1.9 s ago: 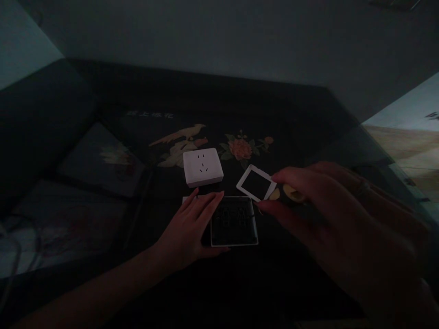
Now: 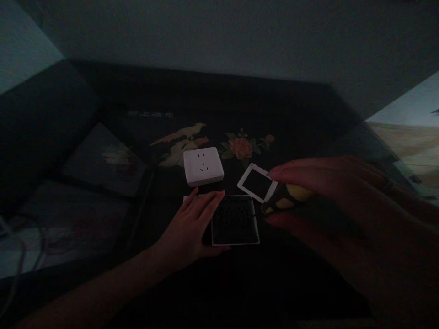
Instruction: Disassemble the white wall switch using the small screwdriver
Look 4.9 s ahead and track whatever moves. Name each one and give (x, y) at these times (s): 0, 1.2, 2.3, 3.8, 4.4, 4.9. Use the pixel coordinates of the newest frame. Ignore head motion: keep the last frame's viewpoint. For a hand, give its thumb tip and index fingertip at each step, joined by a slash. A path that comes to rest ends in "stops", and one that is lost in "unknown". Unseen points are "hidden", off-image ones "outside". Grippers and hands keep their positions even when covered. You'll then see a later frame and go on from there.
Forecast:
yellow and black screwdriver: (287, 196) (289, 210) (286, 195) (286, 201) (287, 212) (290, 205)
right hand: (289, 202)/(269, 183) (295, 221)/(267, 200) (281, 195)/(269, 178) (280, 205)/(266, 201) (289, 221)/(260, 198) (294, 213)/(278, 195)

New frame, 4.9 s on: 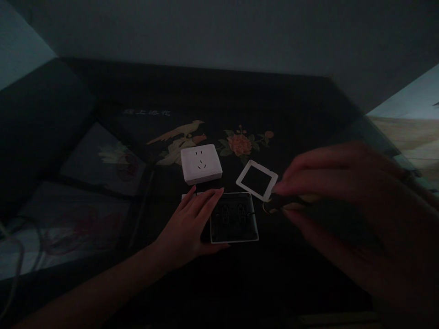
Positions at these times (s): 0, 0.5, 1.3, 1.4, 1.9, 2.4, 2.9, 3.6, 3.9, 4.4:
yellow and black screwdriver: (288, 202) (286, 210) (294, 210) (295, 209) (290, 211) (296, 207) (321, 201) (355, 177) (353, 171) (356, 166)
left hand: (223, 241)/(225, 190) (223, 242)/(224, 191) (223, 242)/(224, 191) (223, 242)/(223, 192) (223, 241)/(223, 193) (226, 244)/(225, 192) (241, 219)/(248, 212) (246, 210)/(245, 209) (247, 208)/(246, 206) (253, 205)/(247, 210)
right hand: (292, 210)/(275, 192) (289, 222)/(265, 206) (290, 216)/(267, 207) (287, 218)/(265, 204) (282, 221)/(274, 219) (287, 208)/(279, 216) (314, 196)/(290, 195) (339, 176)/(324, 173) (337, 170)/(323, 167) (341, 166)/(329, 163)

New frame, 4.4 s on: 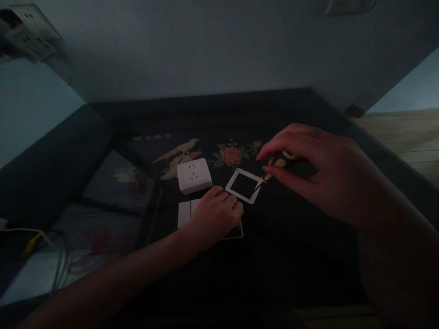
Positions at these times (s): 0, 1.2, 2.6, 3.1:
yellow and black screwdriver: (277, 165) (263, 167) (153, 183) (164, 188)
left hand: (237, 207)/(233, 211) (174, 200)/(179, 198) (144, 179)/(139, 162) (157, 188)/(150, 172)
right hand: (271, 166)/(259, 165) (249, 173)/(248, 151) (224, 247)/(223, 201) (227, 240)/(222, 204)

